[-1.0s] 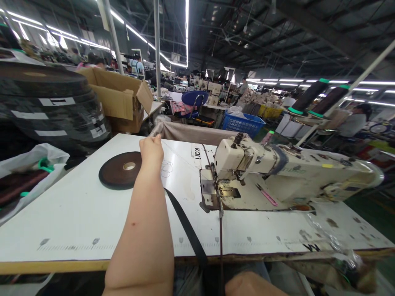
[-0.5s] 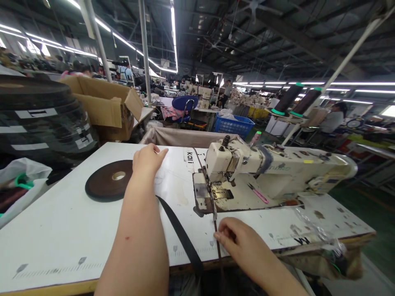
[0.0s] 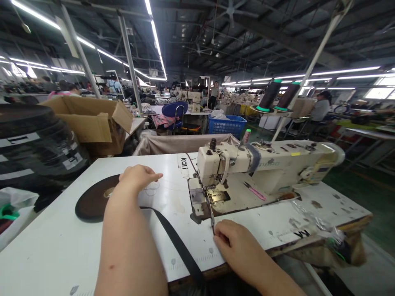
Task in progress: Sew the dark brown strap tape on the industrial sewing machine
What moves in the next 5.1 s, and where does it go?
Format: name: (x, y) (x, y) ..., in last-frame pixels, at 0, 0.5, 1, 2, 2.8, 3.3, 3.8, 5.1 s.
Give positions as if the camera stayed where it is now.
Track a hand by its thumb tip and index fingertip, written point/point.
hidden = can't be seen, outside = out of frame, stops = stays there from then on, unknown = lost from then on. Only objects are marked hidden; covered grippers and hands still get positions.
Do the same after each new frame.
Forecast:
narrow dark brown strap tape: (214, 230) (215, 238) (216, 238) (213, 220) (213, 227) (214, 231) (214, 235) (215, 235)
thin dark sewing thread: (152, 187) (151, 186) (151, 181) (162, 184) (159, 184) (156, 180) (163, 179) (148, 183)
left hand: (162, 175)/(154, 181) (151, 165)/(142, 173) (140, 153)/(137, 161) (202, 199)/(201, 193) (186, 178)/(187, 178) (179, 178)/(180, 177) (164, 171)/(163, 172) (95, 166)/(100, 162)
right hand: (219, 238)/(221, 245) outside outside (219, 234)/(217, 238) (221, 243)/(220, 246) unknown

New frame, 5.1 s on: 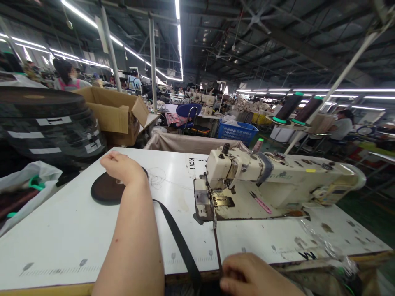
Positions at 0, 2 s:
left hand: (114, 153)/(118, 151) (188, 184)/(190, 184)
right hand: (224, 283)/(228, 288) (220, 262)/(225, 276)

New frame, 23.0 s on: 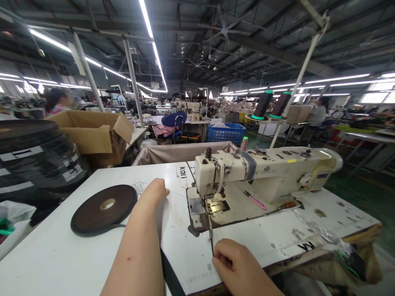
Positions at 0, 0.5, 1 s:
left hand: (166, 190)/(165, 190) (154, 182)/(149, 181) (152, 174)/(156, 175)

